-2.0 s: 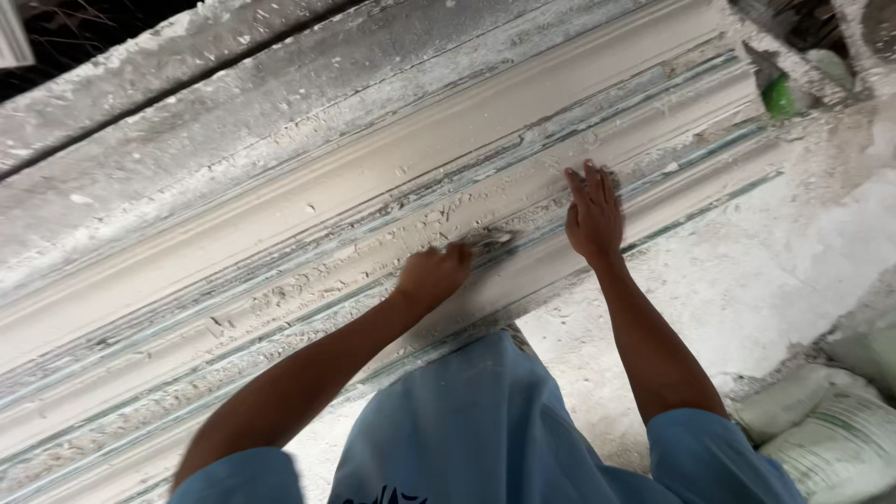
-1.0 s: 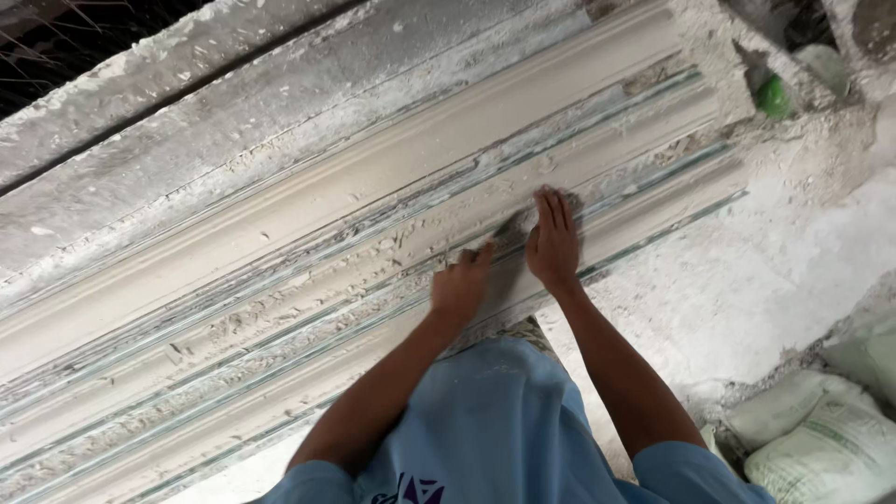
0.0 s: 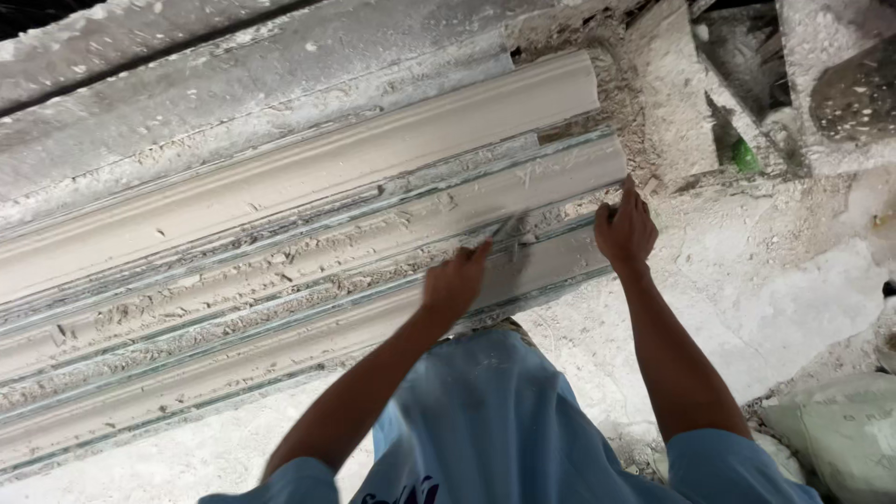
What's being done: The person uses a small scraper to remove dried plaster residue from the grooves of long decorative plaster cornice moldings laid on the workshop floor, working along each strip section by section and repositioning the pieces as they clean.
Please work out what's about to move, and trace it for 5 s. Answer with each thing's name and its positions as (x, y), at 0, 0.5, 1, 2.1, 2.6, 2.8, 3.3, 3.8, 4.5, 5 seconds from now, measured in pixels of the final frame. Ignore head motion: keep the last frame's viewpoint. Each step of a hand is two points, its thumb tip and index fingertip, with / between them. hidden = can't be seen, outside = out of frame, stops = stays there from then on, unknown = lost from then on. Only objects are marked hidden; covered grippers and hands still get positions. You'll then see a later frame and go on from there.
small metal scraper with purple and yellow handle: (489, 241) (514, 233) (547, 226) (391, 258) (191, 440) outside outside outside outside outside
left hand: (474, 264)/(484, 242) (514, 258)/(519, 233) (557, 244)/(562, 220) (391, 288)/(370, 260) (209, 457)/(191, 445) outside outside outside outside outside
right hand: (606, 204)/(630, 172) (609, 204)/(624, 174) (616, 204)/(621, 180) (626, 190)/(635, 162) (295, 312)/(296, 308) (156, 403)/(157, 396) outside/(7, 503) outside outside outside

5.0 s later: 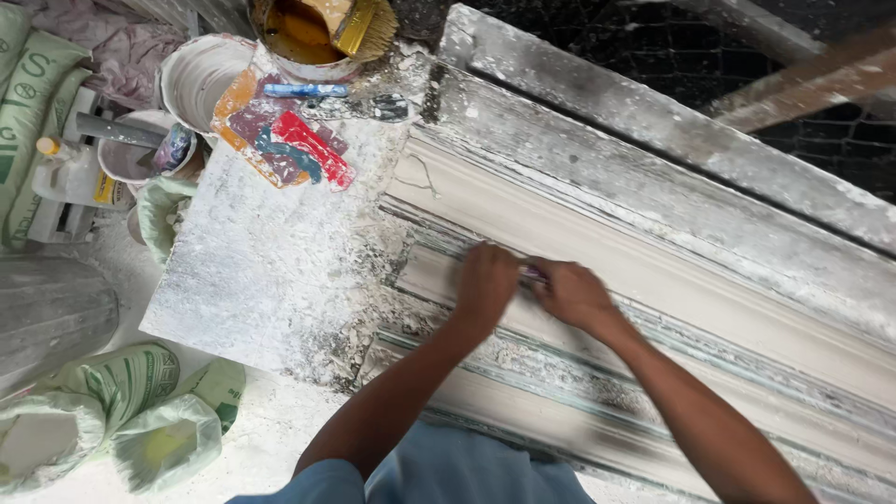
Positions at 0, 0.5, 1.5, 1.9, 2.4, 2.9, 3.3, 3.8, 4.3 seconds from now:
small metal scraper with purple and yellow handle: (526, 272) (490, 269) (464, 226) (446, 217) (520, 260) (706, 359) (571, 271) (689, 317) (757, 355)
left hand: (488, 258)/(483, 256) (464, 260)/(457, 259) (462, 229)/(457, 228) (447, 224)/(447, 216) (507, 264)/(534, 266) (692, 359)/(685, 356) (568, 272)/(560, 261) (683, 318)/(666, 308) (741, 353)/(727, 348)
right hand: (523, 285)/(518, 258) (492, 279)/(485, 255) (662, 369)/(681, 357) (656, 376)/(673, 359) (655, 377)/(675, 360) (653, 378)/(678, 361) (617, 370)/(641, 353) (719, 402)/(745, 387) (812, 412)/(840, 407)

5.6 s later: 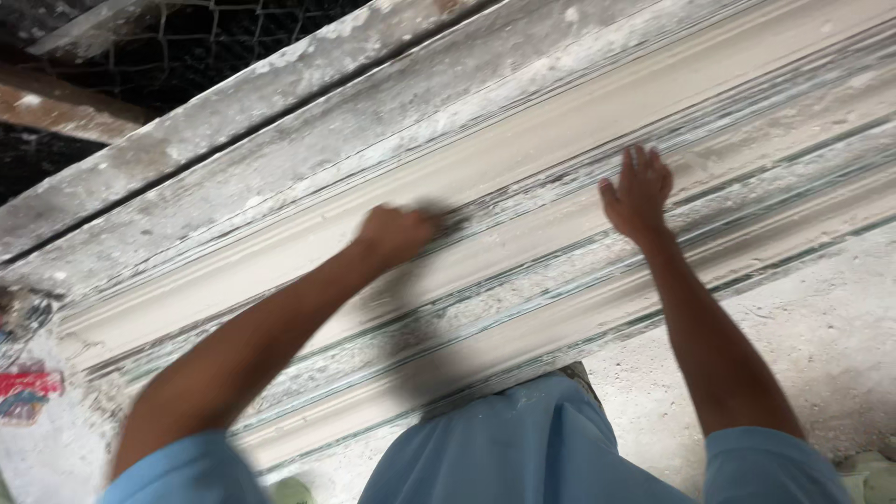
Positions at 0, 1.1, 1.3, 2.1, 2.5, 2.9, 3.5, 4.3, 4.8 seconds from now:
small metal scraper with purple and yellow handle: (440, 224) (564, 152) (568, 146) (487, 202) (815, 47) (642, 141) (654, 136) (691, 126) (771, 83)
left hand: (418, 234)/(423, 230) (550, 168)/(552, 146) (568, 162)/(575, 144) (468, 218)/(502, 189) (794, 58)/(787, 58) (628, 155)/(649, 127) (619, 157)/(652, 126) (685, 149)/(691, 138) (760, 104)/(757, 101)
right hand: (599, 174)/(629, 136) (763, 105)/(790, 75) (759, 108)/(787, 79) (752, 101)/(784, 64) (876, 79)/(889, 45) outside outside outside outside

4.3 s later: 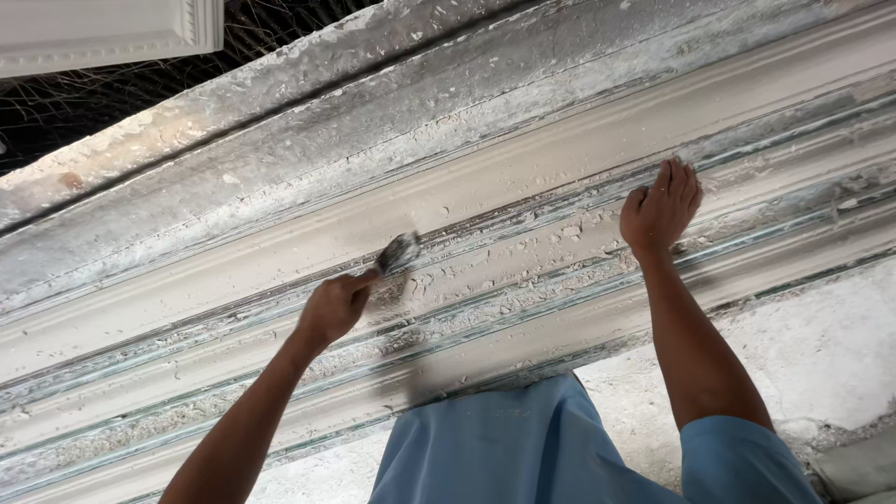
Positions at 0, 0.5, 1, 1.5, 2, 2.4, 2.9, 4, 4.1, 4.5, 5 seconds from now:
small metal scraper with purple and yellow handle: (384, 265) (459, 230) (446, 236) (491, 213) (557, 197) (614, 182) (549, 188) (782, 119) (833, 107) (860, 94) (610, 224)
left hand: (371, 287)/(385, 275) (444, 250)/(453, 243) (426, 252)/(455, 226) (448, 231)/(479, 212) (512, 218)/(542, 195) (571, 199)/(602, 180) (553, 198)/(552, 183) (785, 149)/(781, 139) (838, 132)/(829, 125) (857, 126)/(847, 118) (598, 257)/(605, 239)
right hand: (645, 185)/(669, 155) (634, 178)/(665, 146) (626, 183)/(664, 145) (625, 190)/(648, 160) (747, 142)/(764, 115) (766, 131)/(789, 97) (779, 141)/(789, 111) (793, 175)/(812, 149) (789, 183)/(815, 150) (796, 173)/(848, 137) (846, 89)/outside

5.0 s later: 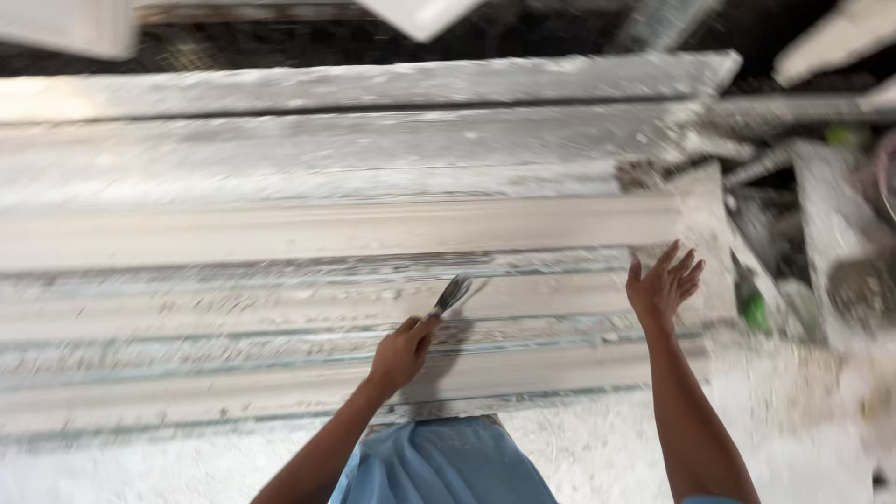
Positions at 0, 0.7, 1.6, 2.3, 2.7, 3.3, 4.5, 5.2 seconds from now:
small metal scraper with purple and yellow handle: (440, 307) outside outside outside outside outside outside outside
left hand: (422, 332)/(432, 319) outside outside outside outside outside outside outside
right hand: (633, 255)/(676, 236) (92, 471)/(98, 453) outside outside outside outside outside outside

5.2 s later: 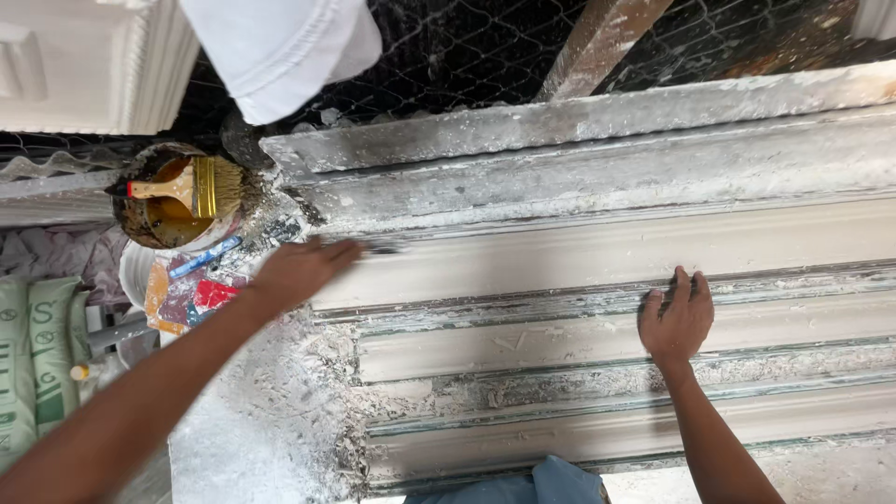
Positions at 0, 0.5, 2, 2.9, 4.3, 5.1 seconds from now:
small metal scraper with purple and yellow handle: (361, 249) (436, 229) (412, 224) (625, 200) (696, 197) (804, 185)
left hand: (318, 261)/(358, 243) (434, 241)/(449, 229) (402, 232)/(398, 219) (624, 215)/(607, 204) (693, 212)/(677, 205) (805, 194)/(778, 187)
right hand: (658, 293)/(683, 269) (654, 295)/(678, 270) (633, 294)/(668, 272) (795, 272)/(817, 248) (780, 274)/(807, 251) outside

